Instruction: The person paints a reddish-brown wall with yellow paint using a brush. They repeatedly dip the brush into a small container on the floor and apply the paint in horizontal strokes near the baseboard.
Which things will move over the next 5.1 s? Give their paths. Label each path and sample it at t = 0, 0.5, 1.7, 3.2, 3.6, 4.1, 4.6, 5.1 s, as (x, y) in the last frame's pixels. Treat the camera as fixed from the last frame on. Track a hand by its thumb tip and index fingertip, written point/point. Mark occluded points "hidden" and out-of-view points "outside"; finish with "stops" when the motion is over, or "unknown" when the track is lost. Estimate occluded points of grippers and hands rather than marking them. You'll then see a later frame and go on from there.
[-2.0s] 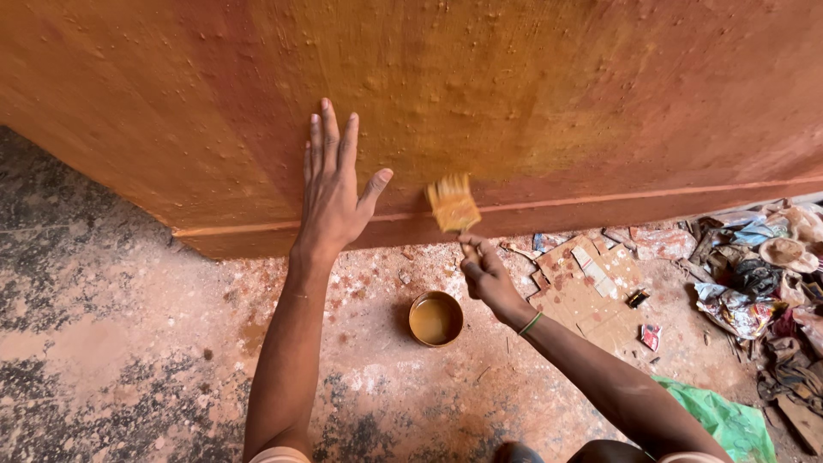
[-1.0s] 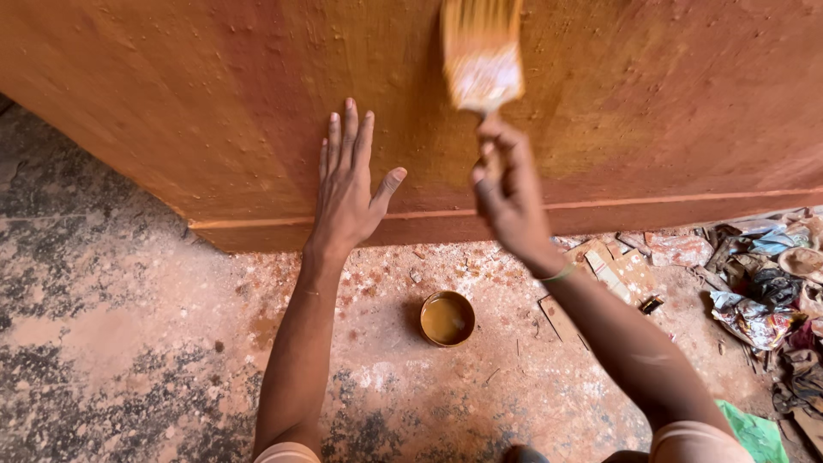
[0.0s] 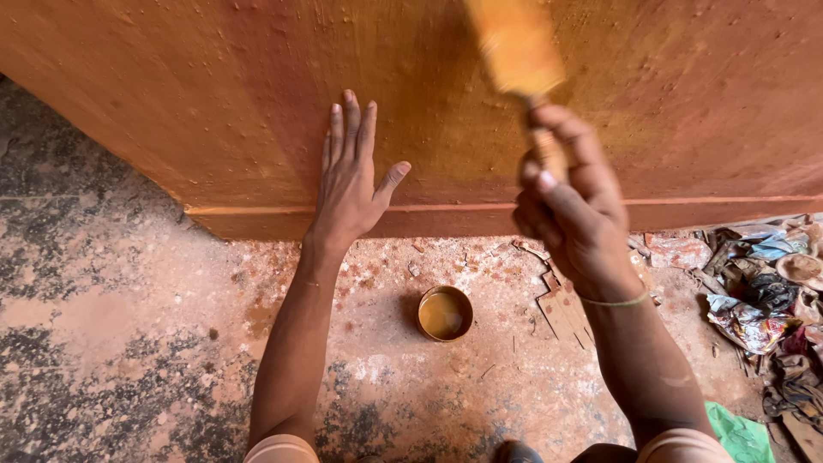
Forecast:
wide paintbrush with yellow paint: (527, 71) (456, 201) (477, 193) (498, 232) (527, 202) (461, 197) (575, 195) (463, 197)
right hand: (533, 179)/(532, 124) (461, 253)/(458, 229) (475, 251)/(478, 220) (490, 268)/(502, 255) (507, 224)/(506, 239) (461, 234)/(454, 221) (551, 219)/(551, 227) (464, 241)/(459, 221)

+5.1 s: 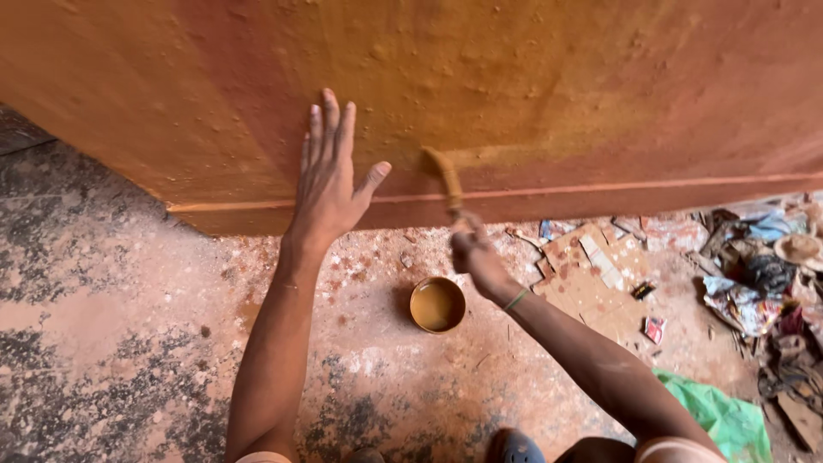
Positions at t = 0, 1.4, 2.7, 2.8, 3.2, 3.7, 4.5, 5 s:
wide paintbrush with yellow paint: (451, 188) (555, 165) (453, 140) (457, 131) (413, 208) (436, 136) (543, 198) (429, 191)
right hand: (455, 233)/(449, 213) (541, 200)/(538, 200) (468, 207)/(463, 170) (465, 214)/(470, 169) (423, 246)/(420, 223) (455, 202)/(450, 166) (528, 220)/(528, 216) (439, 230)/(433, 222)

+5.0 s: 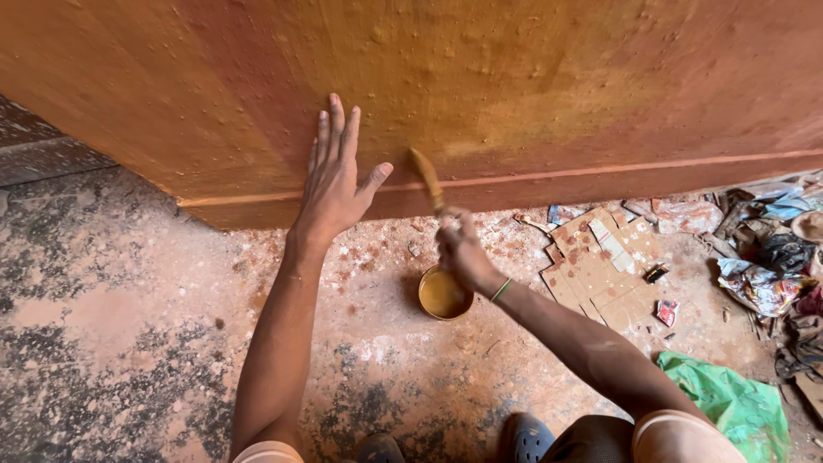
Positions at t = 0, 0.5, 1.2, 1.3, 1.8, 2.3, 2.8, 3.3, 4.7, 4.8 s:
wide paintbrush with yellow paint: (433, 188) (580, 186) (510, 182) (536, 180) (568, 172) (466, 191) (579, 175) (450, 192) (553, 188) (566, 186)
right hand: (443, 227)/(438, 219) (566, 202)/(567, 197) (507, 213)/(509, 202) (527, 209)/(529, 201) (553, 197)/(553, 194) (472, 221)/(469, 209) (565, 196)/(562, 194) (461, 233)/(457, 220) (531, 216)/(540, 211) (547, 209)/(552, 204)

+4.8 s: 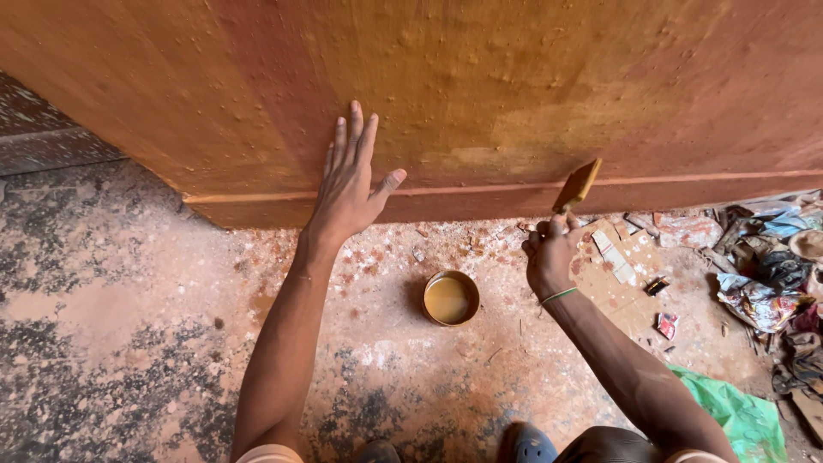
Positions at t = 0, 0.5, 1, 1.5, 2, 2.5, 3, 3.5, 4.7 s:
wide paintbrush with yellow paint: (575, 192) (452, 195) (575, 181) (457, 189) (603, 166) (531, 187) (651, 153) (620, 147) (376, 142)
left hand: (404, 174)/(369, 113) (402, 174)/(368, 112) (403, 173)/(368, 112) (402, 174)/(368, 116) (396, 139)/(356, 96) (427, 123)/(386, 82) (440, 126)/(382, 84) (437, 145)/(400, 88) (237, 82)/(184, 32)
right hand: (556, 214)/(560, 210) (471, 232)/(469, 219) (559, 210)/(560, 204) (470, 228)/(466, 216) (590, 206)/(590, 195) (539, 230)/(534, 218) (638, 208)/(639, 187) (607, 198)/(611, 179) (372, 194)/(378, 183)

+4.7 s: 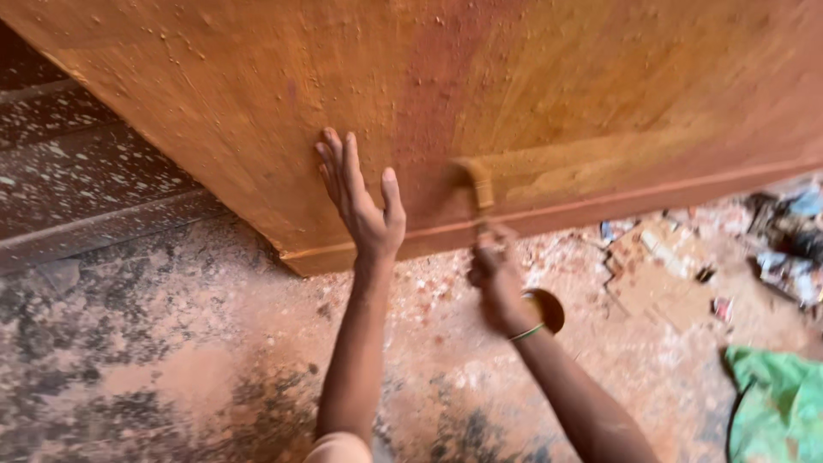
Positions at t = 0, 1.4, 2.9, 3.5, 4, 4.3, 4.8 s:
wide paintbrush with yellow paint: (482, 195) (588, 267) (461, 166) (431, 238) (421, 221) (520, 219) (387, 245)
left hand: (390, 170)/(348, 136) (536, 251)/(516, 205) (355, 193)/(315, 153) (353, 196)/(319, 161) stops
right hand: (487, 241)/(486, 230) (619, 309)/(613, 282) (495, 250)/(490, 204) (442, 276)/(441, 251) (442, 259)/(432, 245) (514, 255)/(514, 238) (396, 282)/(390, 270)

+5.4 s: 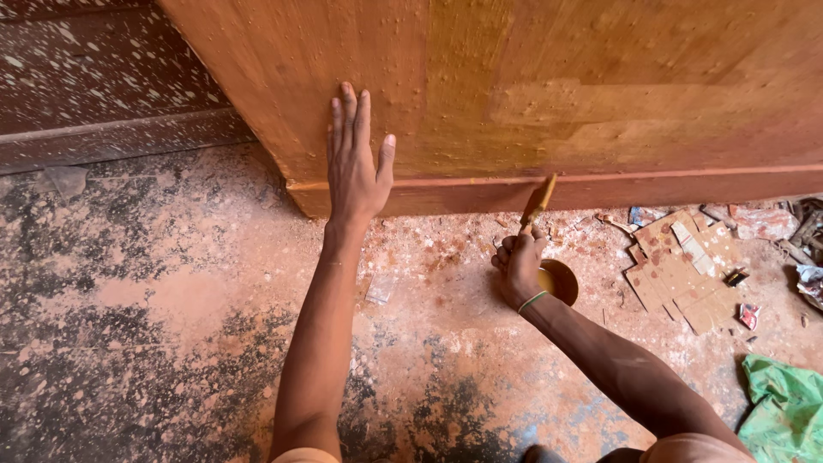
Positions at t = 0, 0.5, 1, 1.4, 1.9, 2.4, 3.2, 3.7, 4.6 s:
wide paintbrush with yellow paint: (538, 206) (394, 226) (613, 164) (471, 131) (566, 84) (474, 81) outside (380, 36) (420, 118)
left hand: (388, 135)/(360, 91) (385, 136)/(354, 91) (360, 112)/(310, 66) (375, 111)/(325, 61) (364, 97)/(326, 60) (348, 95)/(318, 68) (354, 104)/(319, 69) (337, 103)/(314, 63) (344, 97)/(318, 59)
right hand: (519, 234)/(521, 222) (416, 255)/(407, 236) (601, 213)/(604, 192) (466, 180)/(462, 183) (560, 154)/(558, 131) (469, 152)/(473, 142) (691, 88)/(728, 11) (442, 126)/(415, 85) (420, 188)/(424, 154)

